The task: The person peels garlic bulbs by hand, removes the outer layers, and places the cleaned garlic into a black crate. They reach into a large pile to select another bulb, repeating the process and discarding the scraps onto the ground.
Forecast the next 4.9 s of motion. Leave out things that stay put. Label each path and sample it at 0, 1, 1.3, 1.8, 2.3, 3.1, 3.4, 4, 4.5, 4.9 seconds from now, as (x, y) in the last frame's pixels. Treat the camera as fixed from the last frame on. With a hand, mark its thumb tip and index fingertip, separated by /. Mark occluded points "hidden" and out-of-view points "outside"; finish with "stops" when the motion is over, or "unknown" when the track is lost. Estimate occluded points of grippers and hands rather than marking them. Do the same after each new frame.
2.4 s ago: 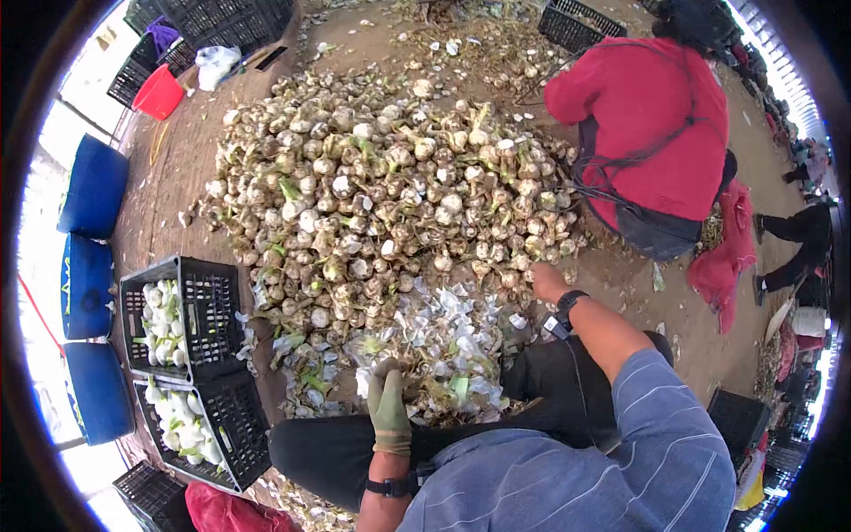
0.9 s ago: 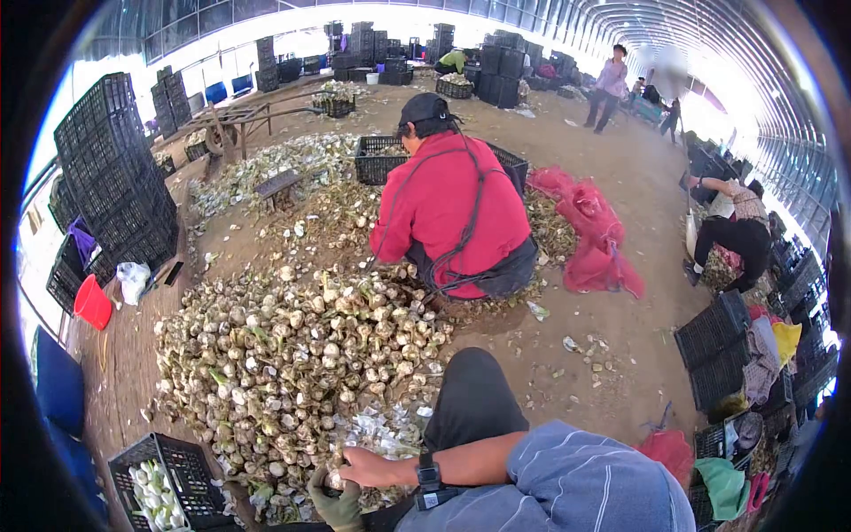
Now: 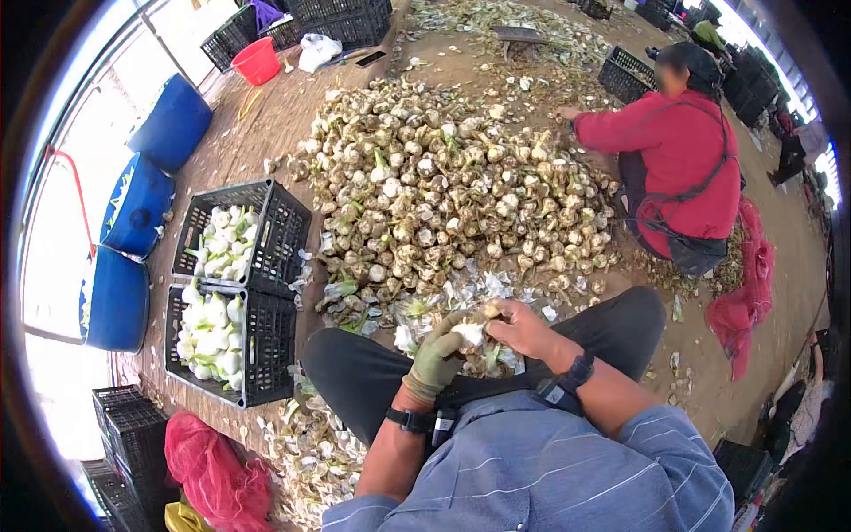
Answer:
garlic bulb: (472, 332) (462, 335) (465, 333) (459, 330) (461, 346) (464, 337) (461, 342) (463, 346) (460, 336) (458, 345)
left hand: (456, 335)/(470, 313) (451, 337)/(477, 330) (470, 342)/(477, 319) (467, 344)/(463, 313) (474, 360)/(472, 328) (463, 344)/(475, 335) (467, 347)/(472, 330) (473, 352)/(472, 338) (467, 345)/(467, 323) (466, 354)/(470, 333)
right hand: (484, 331)/(476, 320) (483, 334)/(489, 325) (491, 316)/(492, 307) (515, 313)/(509, 304) (479, 346)/(482, 338) (482, 326)/(483, 316) (481, 339)/(481, 332) (477, 340)/(475, 330) (479, 324)/(477, 314) (476, 343)/(470, 332)

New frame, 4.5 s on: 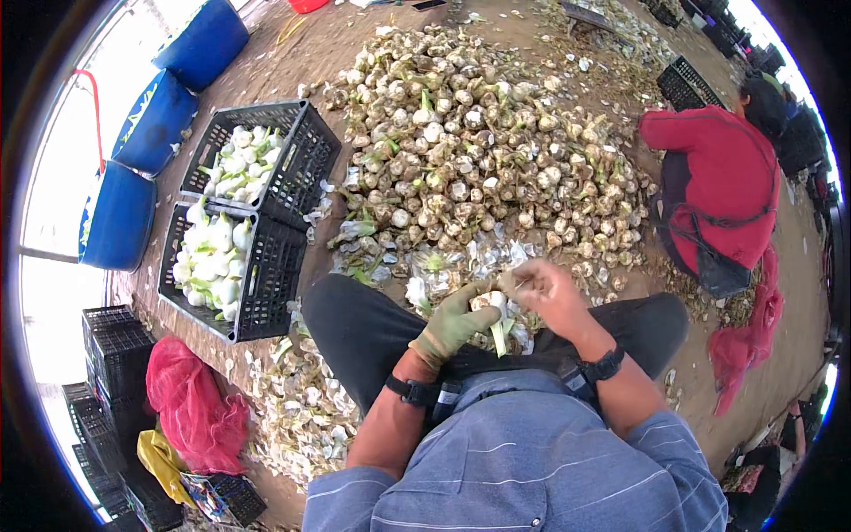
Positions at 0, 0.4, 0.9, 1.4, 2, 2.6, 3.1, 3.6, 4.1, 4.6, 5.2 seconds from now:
garlic bulb: (489, 303) (488, 313) (489, 315) (484, 306) (468, 298) (370, 165) hidden hidden hidden hidden hidden
garlic bulb: hidden hidden hidden hidden hidden hidden hidden (571, 257) (514, 257) (510, 287) (494, 294)
left hand: (496, 315)/(498, 291) (495, 325)/(500, 302) (495, 329)/(498, 308) (478, 310)/(498, 303) (451, 288)/(478, 293) (447, 286)/(450, 278) (481, 265)/(484, 262) (501, 270)/(501, 269) (512, 258)/(506, 247) (521, 298)/(518, 266) (508, 307)/(502, 279)
right hand: (515, 295)/(514, 284) (508, 315)/(504, 302) (508, 309)/(511, 301) (524, 287)/(517, 281) (515, 271)/(516, 251) (423, 161)/(414, 161) (590, 266)/(595, 270) (568, 269)/(578, 264) (532, 259)/(523, 249) (517, 282)/(518, 273) (511, 292)/(514, 270)

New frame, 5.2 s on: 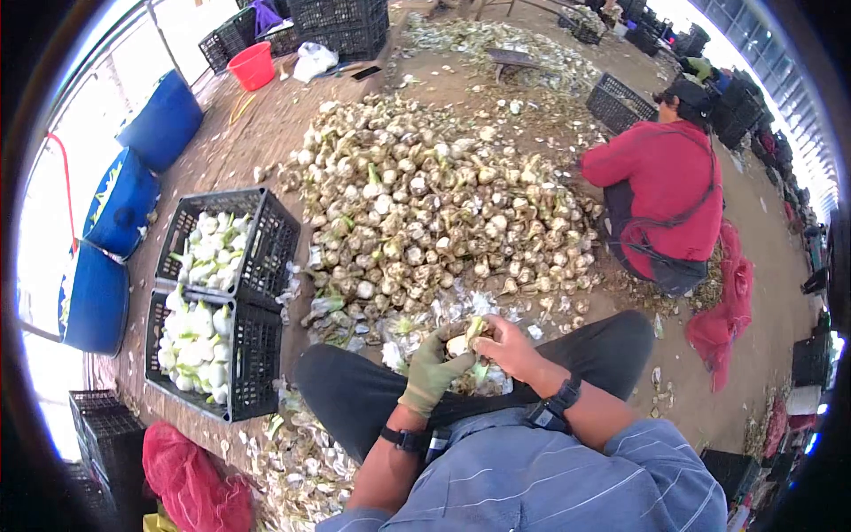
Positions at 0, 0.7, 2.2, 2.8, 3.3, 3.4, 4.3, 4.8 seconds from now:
left hand: (473, 353)/(464, 330) (473, 357)/(464, 330) (463, 353)/(464, 338) (479, 363)/(479, 336) (459, 343)/(466, 340) (457, 344)/(464, 337) (460, 354)/(465, 333) (464, 354)/(468, 342)
right hand: (475, 339)/(475, 320) (477, 352)/(477, 321) (475, 351)/(474, 340) (493, 319)/(489, 314) (485, 354)/(487, 341) (481, 354)/(486, 341) (500, 340)/(499, 336) (483, 357)/(489, 349)

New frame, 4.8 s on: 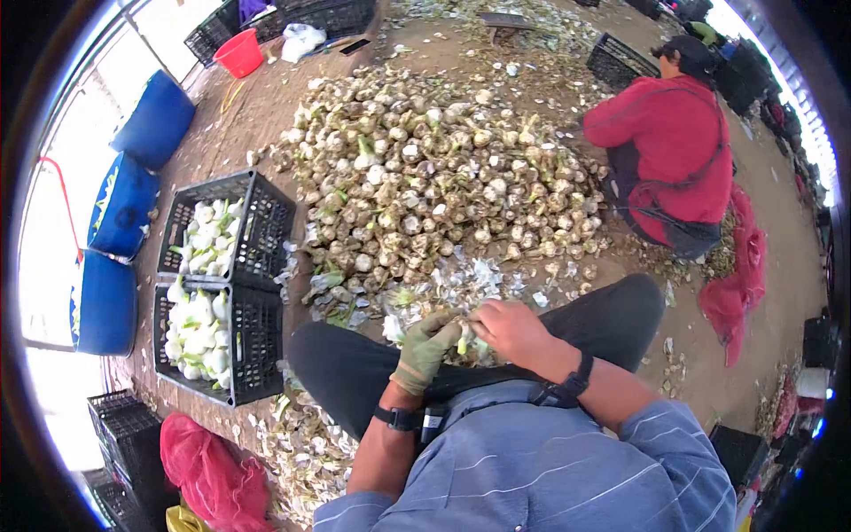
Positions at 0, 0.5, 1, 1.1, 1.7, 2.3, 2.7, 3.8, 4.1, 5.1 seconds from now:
garlic bulb: (464, 329) (463, 324) (459, 323) (459, 324) (453, 320) (446, 322) (441, 324) (433, 325) (418, 332) hidden
left hand: (455, 327)/(461, 314) (461, 330)/(463, 310) (460, 328)/(459, 313) (459, 326)/(457, 311) (451, 324)/(452, 306) (440, 327)/(447, 309) (439, 328)/(440, 315) (423, 335)/(432, 312) (407, 339)/(418, 313) (423, 227)/(424, 226)
right hand: (475, 330)/(482, 321) (488, 310)/(486, 304) (476, 328)/(481, 322) (474, 324)/(481, 317) (479, 323)/(477, 311) (480, 301)/(480, 304) (461, 327)/(462, 318) (442, 307)/(441, 309) (446, 276)/(441, 285) (559, 202)/(568, 189)

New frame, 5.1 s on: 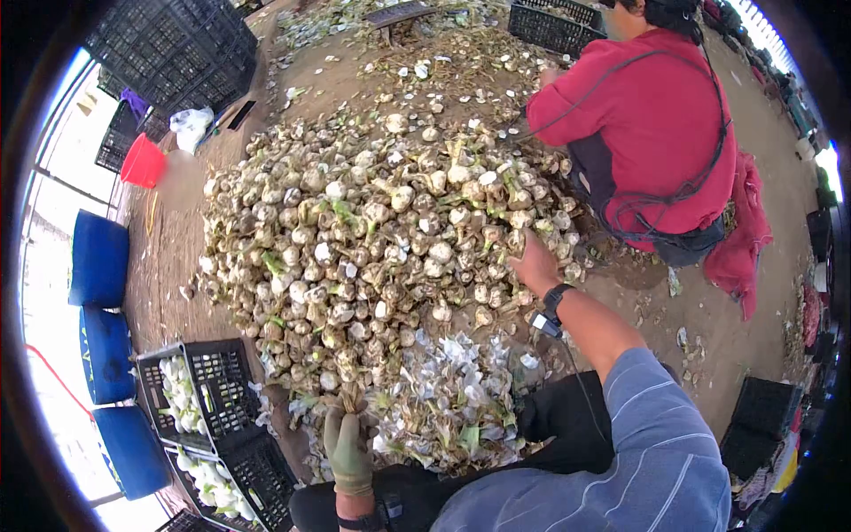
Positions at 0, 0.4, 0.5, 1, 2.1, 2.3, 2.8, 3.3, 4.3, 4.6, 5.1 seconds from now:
garlic bulb: (516, 243) (504, 237) (488, 291) (449, 488) (451, 491) (459, 498) (455, 494) (445, 506) (419, 500) (419, 517) (429, 505)
left hand: (349, 412)/(353, 399) (393, 404)/(389, 387) (407, 410)/(404, 388) (478, 502)/(442, 475) (473, 502)/(443, 485) (486, 515)/(463, 498) (463, 503)/(451, 475) (441, 501)/(436, 482) (412, 503)/(416, 487) (398, 509)/(423, 494) (413, 494)/(422, 477)
right hand: (521, 255)/(528, 231) (526, 241)/(518, 230) (514, 281)/(504, 274) (460, 477)/(460, 449) (448, 477)/(468, 469) (450, 474)/(466, 467) (460, 499)/(470, 471) (465, 514)/(450, 499) (489, 464)/(487, 441) (440, 524)/(432, 506) (441, 501)/(442, 494)

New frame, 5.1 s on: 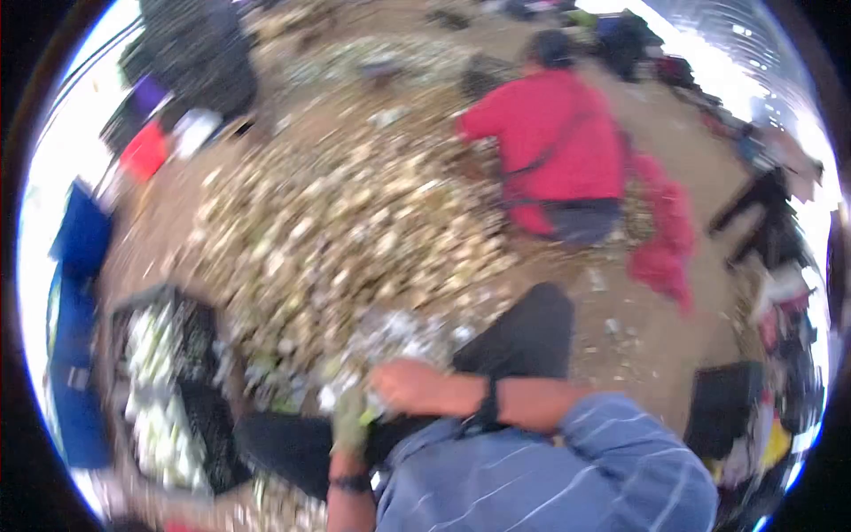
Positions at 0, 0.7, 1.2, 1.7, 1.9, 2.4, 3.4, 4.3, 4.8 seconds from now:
garlic bulb: (371, 403) (367, 390) (372, 392) (360, 390) (365, 385) (359, 387) (169, 359) hidden hidden
garlic bulb: hidden hidden hidden hidden hidden hidden hidden (388, 289) (355, 331)
left hand: (357, 387)/(366, 380) (366, 387)/(360, 371) (357, 383)/(369, 370) (342, 387)/(354, 369) (347, 386)/(348, 368) (348, 389)/(345, 371) (298, 397)/(298, 387) (335, 355)/(339, 353) (357, 336)/(355, 328)
right hand: (382, 391)/(382, 386) (379, 386)/(383, 386) (384, 388)/(381, 390) (409, 380)/(406, 370) (382, 391)/(381, 375) (396, 353)/(390, 346) (217, 357)/(216, 338) (392, 290)/(404, 289) (361, 319)/(363, 319)

